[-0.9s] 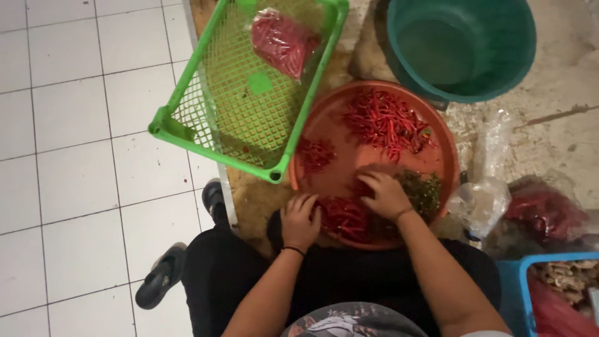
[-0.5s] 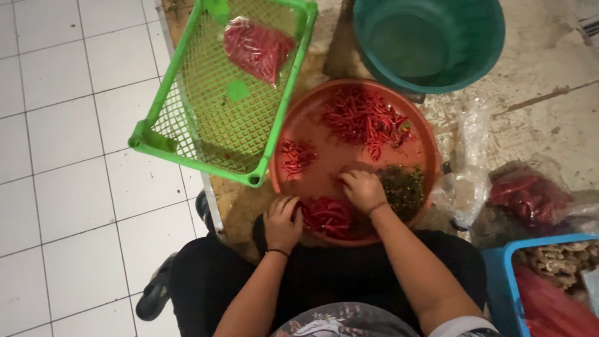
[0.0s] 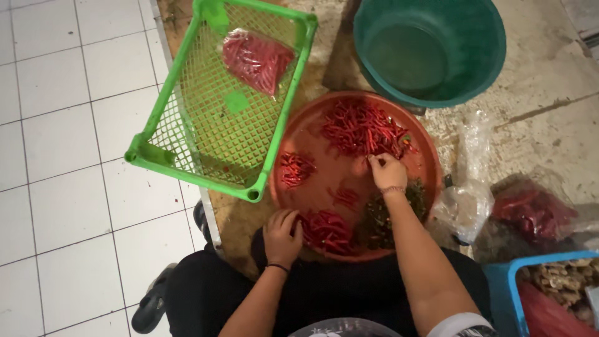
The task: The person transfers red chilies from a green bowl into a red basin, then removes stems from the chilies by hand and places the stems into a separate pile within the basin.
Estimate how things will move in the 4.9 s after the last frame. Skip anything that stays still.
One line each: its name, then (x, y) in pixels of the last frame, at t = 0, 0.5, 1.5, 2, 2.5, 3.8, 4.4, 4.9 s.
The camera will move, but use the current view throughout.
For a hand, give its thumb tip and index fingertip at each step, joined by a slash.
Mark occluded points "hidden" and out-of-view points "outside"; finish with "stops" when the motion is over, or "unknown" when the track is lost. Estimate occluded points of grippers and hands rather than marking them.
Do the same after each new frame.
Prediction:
long red chili: (370, 146) (376, 146) (312, 201) (305, 202) (304, 204) hidden hidden hidden
left hand: (299, 223)/(296, 211) (301, 220)/(299, 208) (300, 200)/(295, 185) (296, 202)/(289, 184) (292, 201)/(294, 197) (311, 237)/(297, 206) (300, 242)/(285, 210) (298, 240)/(283, 209)
right hand: (369, 152)/(376, 154) (377, 153)/(380, 152) (329, 208)/(324, 202) (322, 212)/(315, 203) (317, 214)/(315, 206) (382, 165)/(381, 161) (370, 163)/(374, 159) (369, 159)/(365, 156)

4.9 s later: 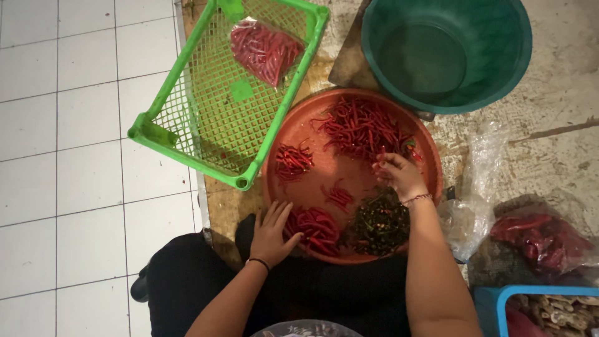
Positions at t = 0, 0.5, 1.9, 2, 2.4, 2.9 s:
small red chili: (379, 165) (364, 164) (356, 168) (356, 167) (339, 171) hidden
left hand: (300, 235)/(289, 203) (300, 236)/(289, 204) (301, 236)/(291, 208) (301, 236)/(291, 208) (312, 238)/(300, 207) (317, 238)/(305, 208)
right hand: (383, 161)/(379, 159) (362, 173)/(365, 170) (358, 169)/(355, 169) (360, 170)/(355, 170) (338, 173)/(340, 169) (362, 147)/(364, 142)

